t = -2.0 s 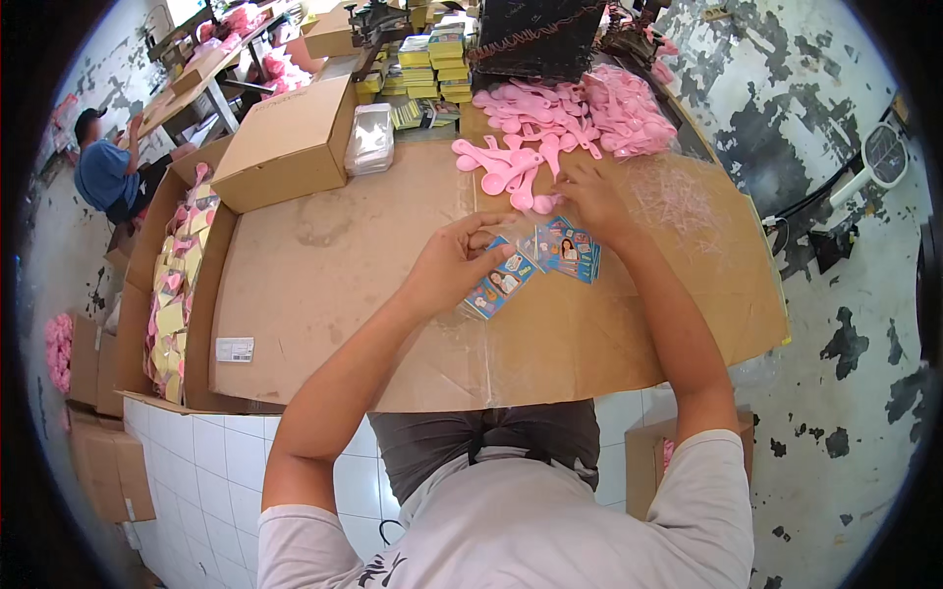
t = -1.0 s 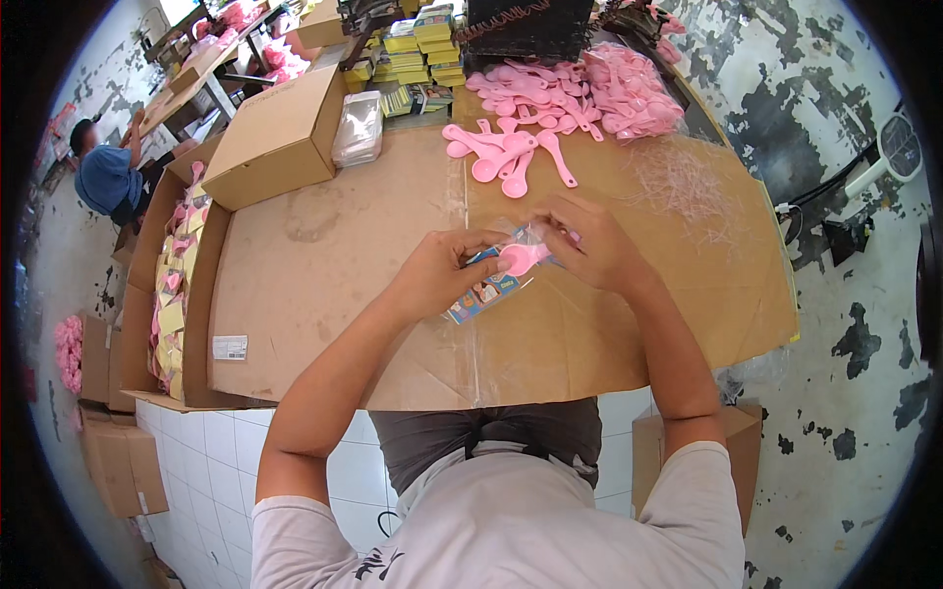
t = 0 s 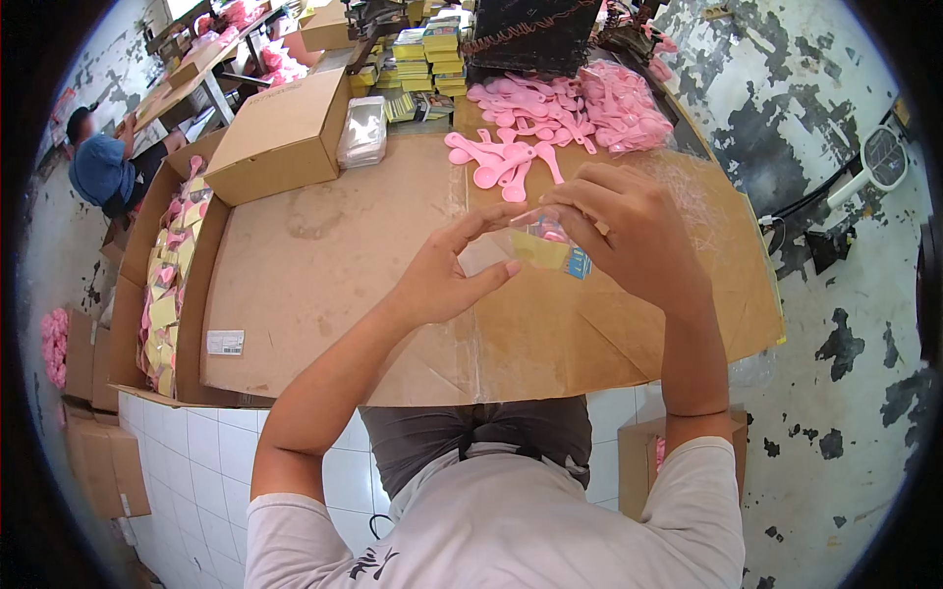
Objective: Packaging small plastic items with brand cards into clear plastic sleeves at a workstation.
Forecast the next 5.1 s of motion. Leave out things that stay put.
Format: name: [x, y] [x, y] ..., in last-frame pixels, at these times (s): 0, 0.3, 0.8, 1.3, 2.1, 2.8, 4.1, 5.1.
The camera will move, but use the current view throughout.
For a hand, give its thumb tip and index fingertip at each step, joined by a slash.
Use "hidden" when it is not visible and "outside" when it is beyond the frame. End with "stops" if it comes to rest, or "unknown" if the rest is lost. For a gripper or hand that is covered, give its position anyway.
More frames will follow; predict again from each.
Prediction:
clear sleeve with blue and yellow card: [536, 247] [514, 283] [497, 294] [498, 289] [498, 268] [493, 264] [507, 267] [317, 228]
pink plastic spoon: [548, 236] [515, 284] [498, 295] [499, 288] [504, 267] [500, 265] [509, 270] [329, 236]
left hand: [508, 265]/[521, 212] [517, 259]/[526, 227] [501, 246]/[508, 225] [506, 250]/[512, 221] [500, 231]/[508, 225] [491, 225]/[500, 222] [474, 243]/[486, 232] [295, 233]/[303, 224]
right hand: [562, 213]/[564, 204] [535, 229]/[538, 223] [516, 232]/[515, 212] [568, 190]/[572, 182] [698, 212]/[692, 196] [549, 231]/[540, 209] [538, 236]/[525, 229] [555, 225]/[555, 210]

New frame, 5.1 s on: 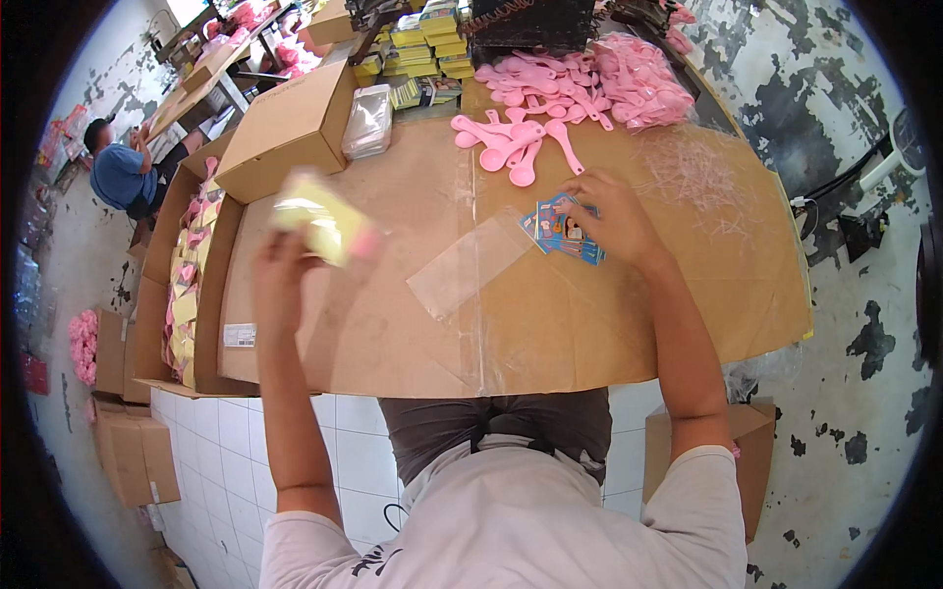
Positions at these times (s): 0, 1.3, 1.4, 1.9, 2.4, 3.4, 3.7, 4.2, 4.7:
clear plastic sleeve: [471, 262] [475, 261] [474, 262] [466, 270] [459, 255] [477, 267] [469, 256] [448, 262] [433, 280]
blue brand card with yellow back: [567, 230] [543, 198] [535, 217] [494, 253] [476, 257] [489, 280] [493, 262] [485, 260] [470, 281]
pink plastic spoon: [564, 146] [564, 146] [564, 146] [564, 146] [580, 137] [492, 269] [519, 249] [503, 264] [497, 273]
left hand: [298, 228]/[308, 217] [497, 233]/[484, 193] [505, 235]/[492, 193] [505, 235]/[502, 195] [500, 222]/[501, 197] [509, 239]/[523, 236] [506, 230]/[520, 212] [508, 241]/[518, 204] [500, 225]/[514, 198]
right hand: [568, 208]/[568, 192] [563, 200]/[556, 186] [561, 204]/[553, 185] [530, 223]/[526, 215] [583, 149]/[587, 136] [557, 230]/[513, 189] [537, 230]/[535, 222] [524, 220]/[530, 209] [519, 199]/[517, 173]

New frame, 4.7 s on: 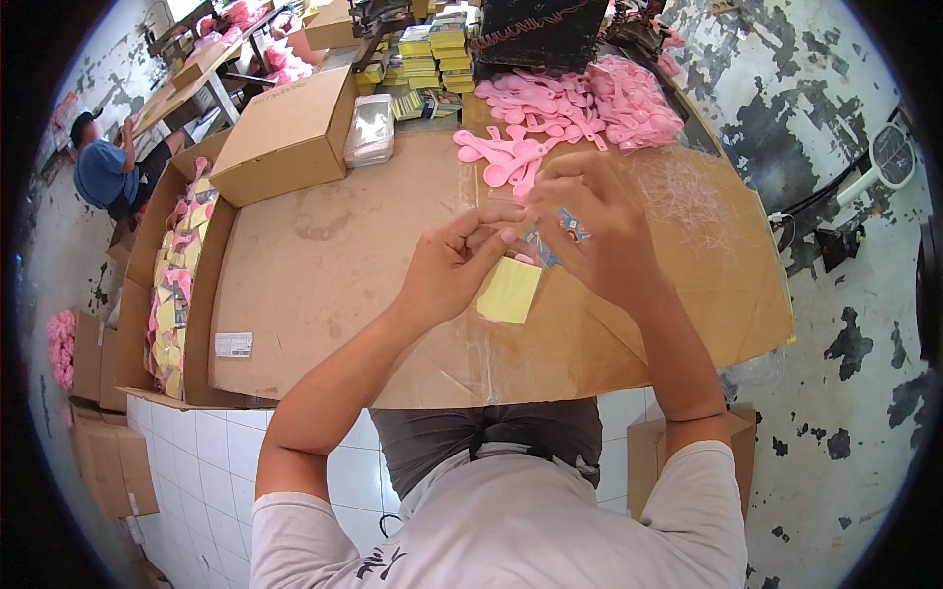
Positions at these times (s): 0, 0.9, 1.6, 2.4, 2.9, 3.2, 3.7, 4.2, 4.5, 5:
clear plastic sleeve: [510, 287] [508, 269] [505, 271] [522, 269] [514, 272] [514, 271] [508, 262] [184, 249] hidden hidden
blue brand card with yellow back: [510, 290] [508, 270] [505, 271] [522, 269] [514, 272] [514, 269] [508, 262] [184, 249] hidden hidden
pink plastic spoon: [511, 284] [508, 269] [508, 274] [528, 269] [521, 274] [520, 274] [520, 270] hidden hidden hidden
left hand: [512, 238]/[525, 213] [499, 216]/[508, 222] [492, 214]/[498, 222] [492, 238]/[500, 226] [488, 240]/[496, 232] [493, 236]/[497, 217] [486, 240]/[490, 227] [188, 280]/[200, 258] [313, 258]/[317, 240] [441, 209]/[436, 196]
right hand: [536, 215]/[538, 190] [686, 191]/[681, 182] [526, 237]/[516, 231] [547, 234]/[535, 225] [544, 239]/[534, 237] [539, 246]/[533, 232] [531, 260]/[518, 224] [547, 233]/[543, 222] [552, 234]/[549, 223] [545, 233]/[552, 216]

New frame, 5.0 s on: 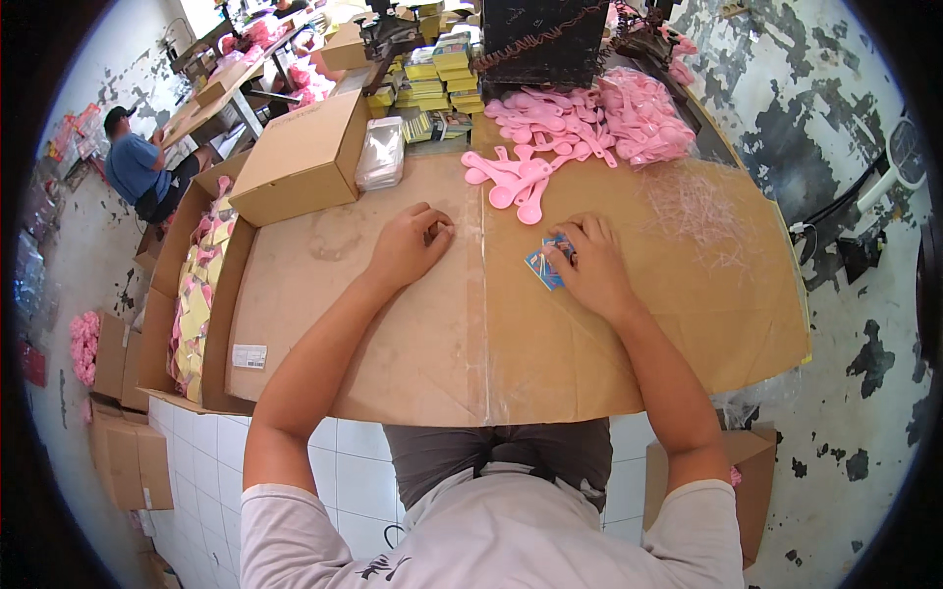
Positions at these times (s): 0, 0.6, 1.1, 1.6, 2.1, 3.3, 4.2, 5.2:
bunch of clear plastic sleeves: [382, 152] [382, 152] [379, 156] [379, 155] [380, 155] [376, 157] [371, 176] [463, 321]
left hand: [449, 230]/[445, 217] [385, 180]/[383, 158] [406, 163]/[376, 149] [388, 152]/[369, 152] [404, 168]/[376, 157] [393, 162]/[377, 149] [340, 142]/[351, 135] [452, 294]/[428, 288]
right hand: [552, 253]/[560, 235] [547, 252]/[557, 233] [547, 253]/[557, 232] [548, 255]/[557, 233] [549, 255]/[558, 232] [549, 257]/[555, 232] [549, 255]/[556, 231] [571, 245]/[579, 224]

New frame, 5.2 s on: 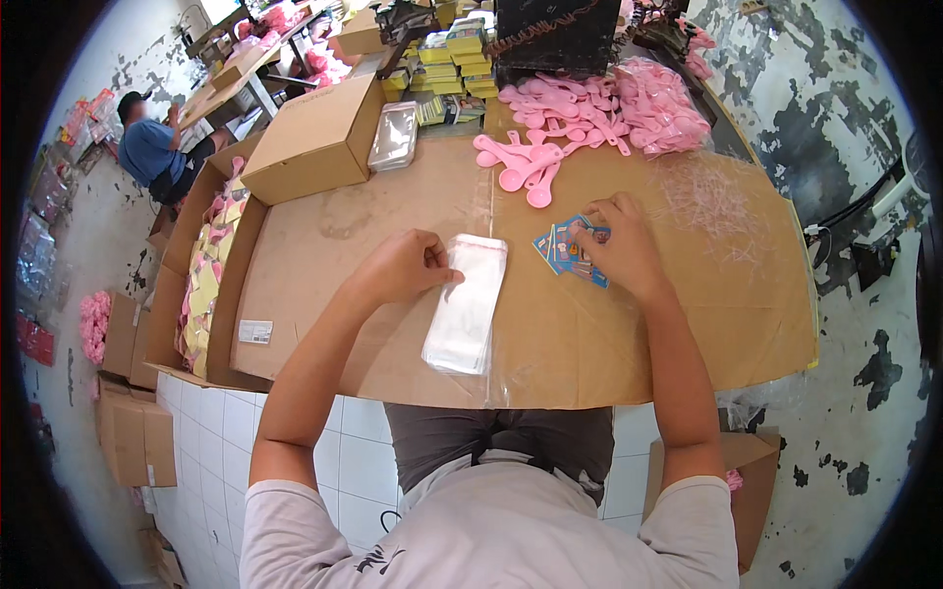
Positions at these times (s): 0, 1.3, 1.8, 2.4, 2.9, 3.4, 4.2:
clear plastic sleeve: hidden [509, 307] [492, 302] [494, 319] [492, 319] [489, 326] [495, 311]
blue brand card with yellow back: [581, 244] [554, 237] [540, 256] [528, 268] [531, 275] [529, 291] [528, 274]
left hand: [457, 276]/[434, 270] [512, 272]/[519, 247] [507, 280]/[516, 241] [508, 279]/[516, 232] [509, 281]/[522, 250] [511, 294]/[526, 248] [502, 283]/[511, 227]
right hand: [579, 232]/[588, 212] [568, 223]/[564, 213] [545, 252]/[540, 242] [545, 256]/[539, 245] [543, 265]/[536, 255] [536, 285]/[529, 275] [543, 262]/[550, 253]

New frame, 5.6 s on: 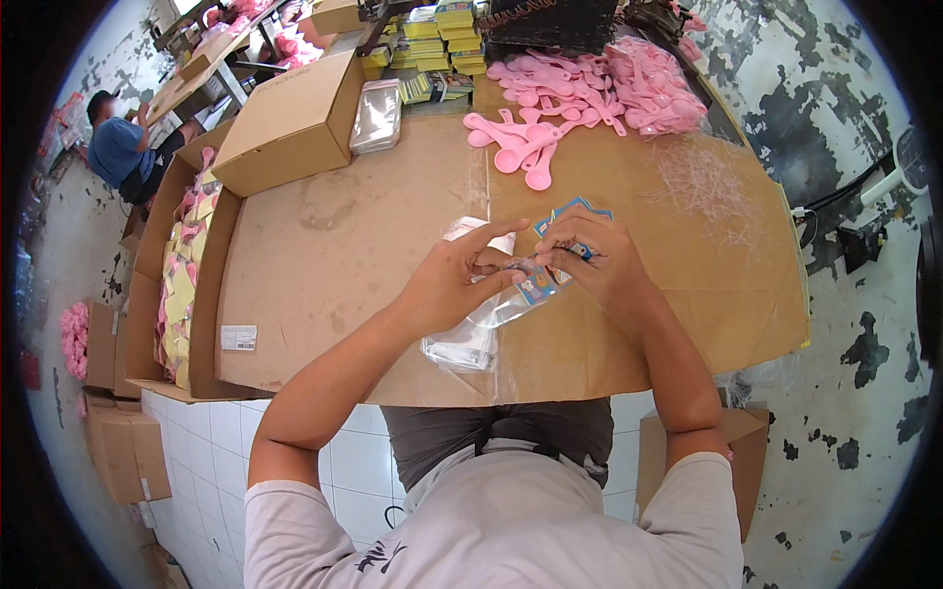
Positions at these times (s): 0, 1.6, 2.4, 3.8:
clear plastic sleeve: [500, 305] [484, 263] [488, 285] [489, 297]
blue brand card with yellow back: [542, 278] [484, 260] [488, 283] [489, 295]
pink plastic spoon: hidden [536, 158] [556, 225] [553, 247]
left hand: [518, 277]/[522, 226] [499, 233]/[502, 213] [510, 255]/[515, 231] [516, 272]/[523, 235]
right hand: [544, 260]/[545, 252] [559, 168]/[545, 145] [568, 221]/[562, 217] [565, 235]/[558, 231]

